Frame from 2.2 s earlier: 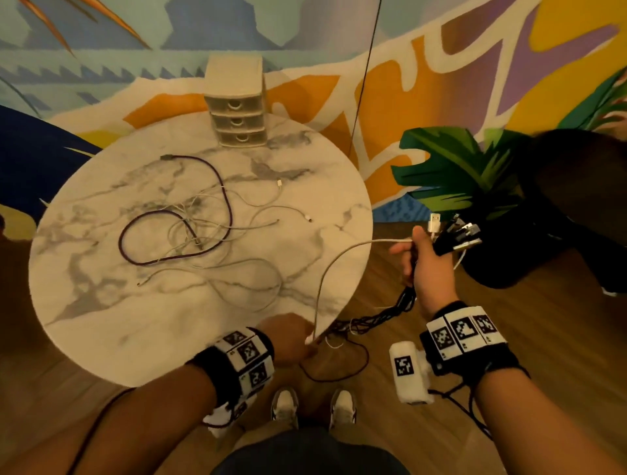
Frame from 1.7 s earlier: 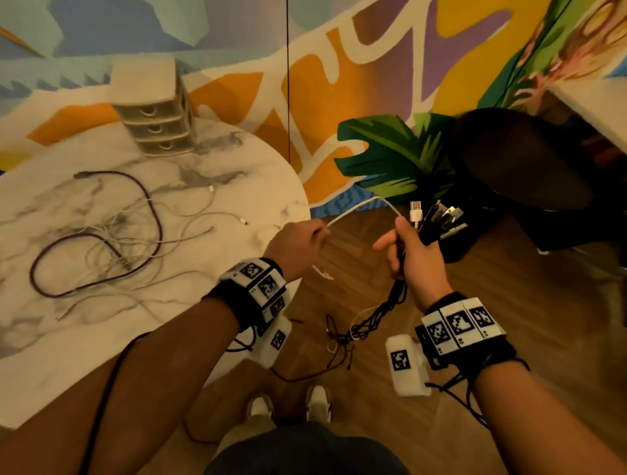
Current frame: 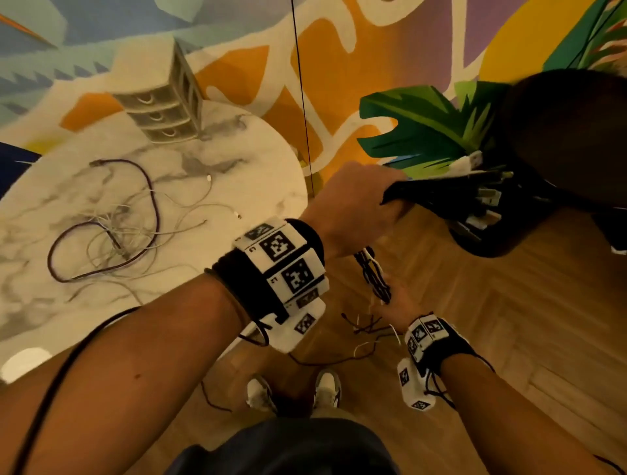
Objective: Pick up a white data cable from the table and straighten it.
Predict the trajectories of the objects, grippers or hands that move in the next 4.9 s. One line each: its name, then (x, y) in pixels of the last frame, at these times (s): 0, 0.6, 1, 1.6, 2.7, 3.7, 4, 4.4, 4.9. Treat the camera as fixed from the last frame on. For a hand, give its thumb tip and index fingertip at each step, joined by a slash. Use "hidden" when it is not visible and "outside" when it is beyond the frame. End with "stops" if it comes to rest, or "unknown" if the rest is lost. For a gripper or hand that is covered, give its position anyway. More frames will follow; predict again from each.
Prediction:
bundle of black and white cables: (416, 194) (385, 238) (359, 237) (323, 237) (262, 234) (297, 219) (297, 208) (231, 214) (250, 202)
long thin white data cable: (122, 227) (122, 227) (122, 227) (122, 227) (108, 228) (250, 285) (219, 230) (211, 223) (230, 218)
white data cable: (157, 272) (157, 272) (157, 272) (157, 272) hidden (183, 307) (176, 273) (87, 282) (143, 247)
purple data cable: (110, 223) (110, 223) (110, 223) (110, 223) (110, 223) (110, 223) (131, 181) (169, 222) (131, 206)
left hand: (409, 190)/(401, 208) (366, 275)/(369, 264) (392, 237)/(371, 221) (299, 215)/(296, 204) (235, 219)/(226, 222) (172, 298)/(178, 303) (100, 188)/(108, 214) (199, 250)/(205, 246) (111, 237)/(116, 217)
right hand: (363, 308)/(374, 288) (351, 220)/(326, 228) unknown

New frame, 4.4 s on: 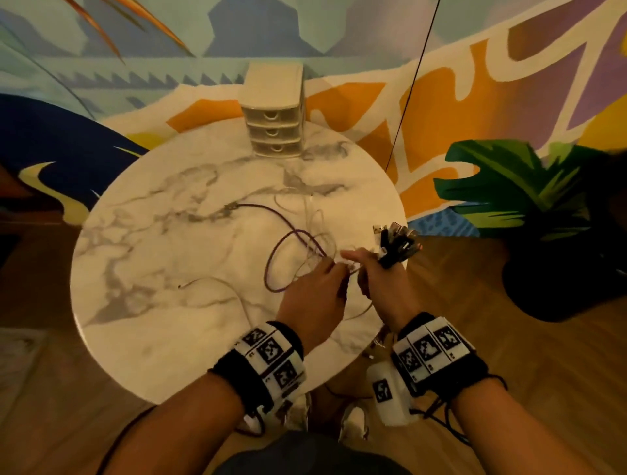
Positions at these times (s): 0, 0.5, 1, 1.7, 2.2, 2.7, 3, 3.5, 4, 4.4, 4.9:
bundle of black and white cables: (392, 253) (425, 247) (433, 229) (367, 234) (381, 234) (408, 233) (448, 226) (446, 229) (505, 266) (504, 273) (401, 246)
long thin white data cable: (318, 245) (325, 241) (344, 240) (311, 281) (317, 223) (342, 228) (376, 227) (370, 220) (385, 239) (366, 215) (351, 233)
white data cable: (233, 292) (274, 263) hidden hidden (268, 290) (209, 266) (233, 266) (233, 266) (263, 271) (267, 246) (267, 261)
purple data cable: (289, 240) (235, 213) (233, 224) (247, 211) (259, 215) (258, 221) (291, 247) stops
left hand: (344, 280)/(345, 276) (232, 244)/(238, 225) (300, 253)/(303, 231) (301, 222)/(302, 236) (247, 220)/(260, 185) (301, 249)/(299, 238) (244, 265)/(245, 258) (358, 269)/(363, 261) (256, 237)/(258, 247) (242, 142)/(252, 178) (361, 254)/(351, 262)
right hand: (355, 247)/(346, 266) (396, 232)/(378, 265) (397, 209)/(368, 232) (339, 220)/(325, 247) (354, 226)/(339, 258) (371, 226)/(366, 251) (412, 216)/(402, 239) (407, 214)/(397, 242) (505, 237)/(478, 252) (492, 252)/(454, 278) (368, 237)/(356, 272)

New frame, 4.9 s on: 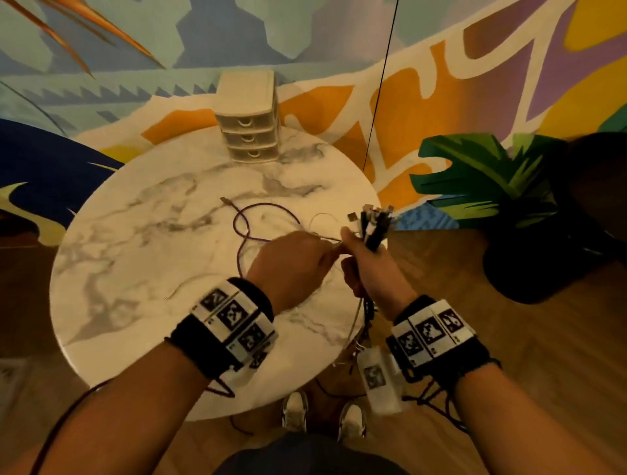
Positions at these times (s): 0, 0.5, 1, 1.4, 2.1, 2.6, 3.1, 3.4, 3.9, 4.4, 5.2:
bundle of black and white cables: (373, 235) (438, 220) (419, 244) (357, 230) (410, 225) (413, 236) (423, 254) (423, 253) (446, 224) (473, 227) (348, 179)
long thin white data cable: (328, 227) (327, 225) (333, 209) (322, 232) (325, 222) (326, 263) (339, 234) (339, 229) (336, 248) (327, 212) (301, 189)
white data cable: (246, 258) (248, 271) (266, 268) (270, 264) (276, 259) (288, 282) (275, 229) (269, 254) (269, 254) (231, 226) hidden
left hand: (336, 246)/(329, 255) (246, 227)/(248, 239) (284, 222)/(290, 233) (328, 253)/(324, 265) (276, 224)/(282, 230) (271, 261)/(286, 251) (249, 191)/(259, 199) (217, 230)/(217, 230) (314, 296)/(310, 300) (231, 171)/(242, 182) (283, 175)/(280, 179)
right hand: (342, 229)/(333, 263) (409, 215)/(386, 234) (404, 222)/(362, 245) (338, 230)/(332, 254) (389, 214)/(382, 220) (392, 228)/(387, 234) (406, 245)/(402, 255) (406, 245)/(402, 256) (420, 216)/(420, 228) (462, 210)/(439, 214) (325, 179)/(311, 210)

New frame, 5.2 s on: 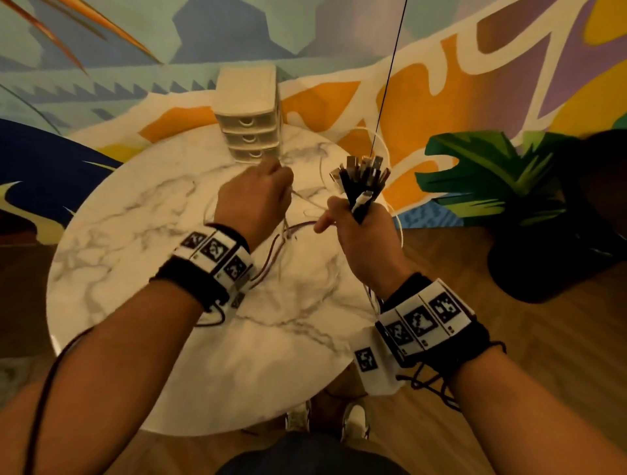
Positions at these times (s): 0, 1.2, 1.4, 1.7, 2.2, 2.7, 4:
bundle of black and white cables: (361, 194) (443, 197) (475, 209) (563, 253) outside outside outside
long thin white data cable: (309, 202) (341, 210) (416, 214) (456, 242) (494, 303) (549, 322) (597, 392)
left hand: (289, 186)/(285, 189) (288, 245)/(292, 224) (407, 242)/(404, 196) (472, 161)/(467, 178) (503, 147)/(491, 160) (406, 249)/(403, 233) outside
right hand: (335, 193)/(320, 226) (415, 186)/(405, 209) (444, 200)/(437, 227) (529, 229)/(510, 277) outside/(616, 353) outside (609, 357)/(569, 317)

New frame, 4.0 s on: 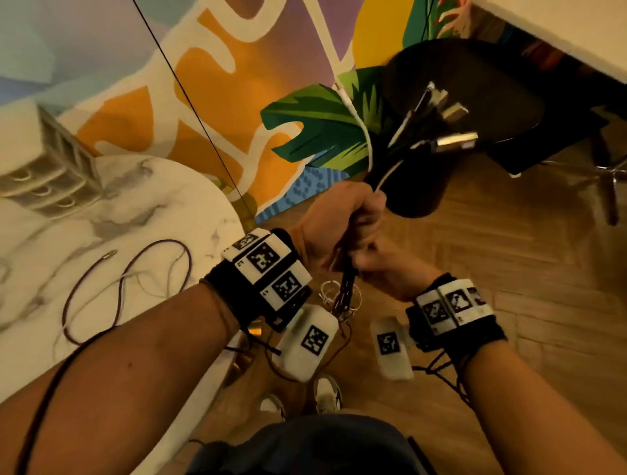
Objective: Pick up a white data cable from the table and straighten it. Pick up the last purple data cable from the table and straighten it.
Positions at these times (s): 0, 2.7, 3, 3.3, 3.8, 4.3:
bundle of black and white cables: (377, 181) hidden (237, 278) (221, 294) (205, 304) (158, 316)
white data cable: (137, 276) (137, 276) (137, 276) (137, 276) (106, 286) (62, 317)
left hand: (372, 204)/(354, 215) (251, 279)/(244, 267) (167, 278)/(161, 292) (169, 348)/(165, 351) (177, 362)/(175, 358) (164, 395)/(167, 409)

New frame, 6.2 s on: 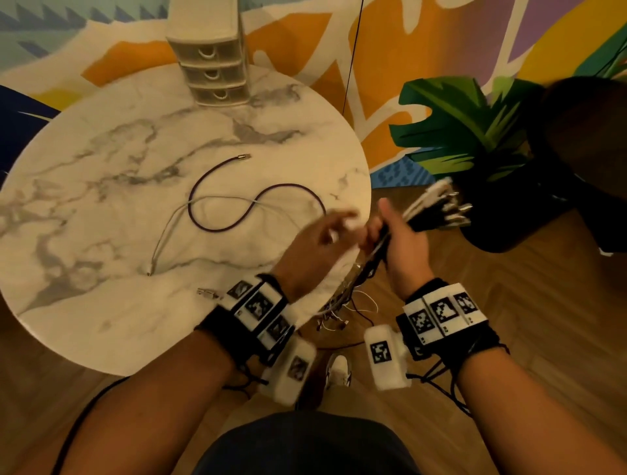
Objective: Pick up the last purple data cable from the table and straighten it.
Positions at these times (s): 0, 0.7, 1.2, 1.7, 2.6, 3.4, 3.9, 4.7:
bundle of black and white cables: (416, 221) (476, 199) (345, 217) (340, 218) (365, 250) (369, 238) (366, 243) (549, 269)
white data cable: (260, 203) (300, 204) (303, 187) (299, 166) (296, 163) (297, 169) (304, 169) (514, 149)
purple data cable: (253, 202) (228, 182) (242, 188) (242, 188) (259, 189) (178, 193) (190, 191) (190, 191)
left hand: (366, 228)/(367, 219) (219, 196)/(212, 204) (303, 221)/(301, 222) (292, 237)/(291, 234) (320, 240)/(336, 233) (215, 213)/(212, 221) (315, 243)/(325, 211) (466, 145)/(458, 166)
right hand: (381, 200)/(375, 235) (439, 167)/(437, 205) (315, 212)/(313, 246) (309, 230)/(317, 253) (337, 258)/(345, 280) (339, 245)/(348, 267) (336, 251)/(347, 273) (506, 260)/(507, 286)

